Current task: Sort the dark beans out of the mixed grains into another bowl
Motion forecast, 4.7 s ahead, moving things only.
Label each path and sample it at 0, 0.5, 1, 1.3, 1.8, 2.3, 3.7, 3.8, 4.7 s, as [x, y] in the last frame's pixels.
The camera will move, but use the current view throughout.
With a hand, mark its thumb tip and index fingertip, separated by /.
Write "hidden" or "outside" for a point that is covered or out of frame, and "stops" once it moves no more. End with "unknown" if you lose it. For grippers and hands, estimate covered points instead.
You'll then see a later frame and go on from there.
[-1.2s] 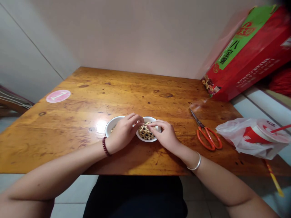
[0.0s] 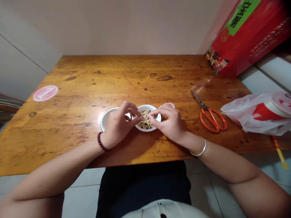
left hand: [144, 119]/[135, 112] [143, 118]/[136, 111] [143, 119]/[136, 111] [142, 120]/[136, 113] [142, 121]/[138, 118] [141, 119]/[142, 120] [140, 118]/[142, 119] [140, 117]/[142, 118] [142, 120]/[138, 121]
right hand: [149, 115]/[150, 119] [151, 115]/[151, 120] [150, 117]/[150, 121] [149, 118]/[150, 122] [143, 121]/[143, 122] [143, 120]/[141, 121] [143, 120]/[140, 116] [144, 120]/[140, 116] [147, 115]/[144, 116]

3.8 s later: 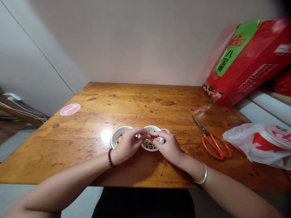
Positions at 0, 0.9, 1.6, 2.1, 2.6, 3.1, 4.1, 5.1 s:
right hand: [151, 138]/[148, 135] [154, 134]/[152, 135] [154, 136]/[154, 137] [154, 134]/[152, 134] [153, 137]/[151, 137] [152, 134]/[150, 135] [155, 136]/[154, 136] [155, 136]/[153, 136]

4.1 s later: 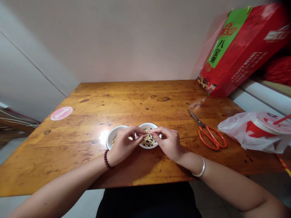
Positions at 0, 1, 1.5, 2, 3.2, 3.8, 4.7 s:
left hand: [145, 136]/[145, 134] [145, 135]/[144, 131] [145, 135]/[145, 131] [146, 136]/[146, 135] [142, 136]/[144, 136] [125, 134]/[120, 136] [131, 135]/[130, 137]
right hand: [151, 134]/[149, 134] [150, 134]/[149, 135] [150, 134]/[149, 135] [149, 135]/[148, 135] [148, 136]/[143, 133] [145, 138]/[145, 138] [149, 136]/[148, 137]

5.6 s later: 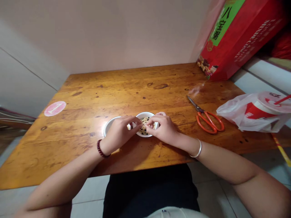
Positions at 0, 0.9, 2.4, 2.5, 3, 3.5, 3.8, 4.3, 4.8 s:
small bean: [145, 125] [143, 123] [141, 123] [142, 123] [144, 123] [145, 123] [145, 124] [143, 121] [140, 120]
left hand: [142, 126]/[140, 125] [141, 125]/[141, 124] [140, 125]/[139, 125] [141, 125]/[140, 125] [142, 124]/[142, 122] [141, 124]/[143, 122] [142, 125]/[144, 122] [141, 123]/[142, 122] [138, 122]/[138, 122]
right hand: [147, 126]/[149, 129] [144, 125]/[143, 123] [143, 126]/[142, 124] [144, 124]/[142, 125] [145, 124]/[145, 126] [146, 125]/[146, 126] [145, 125]/[145, 126] [144, 124]/[142, 124] [145, 127]/[141, 120]

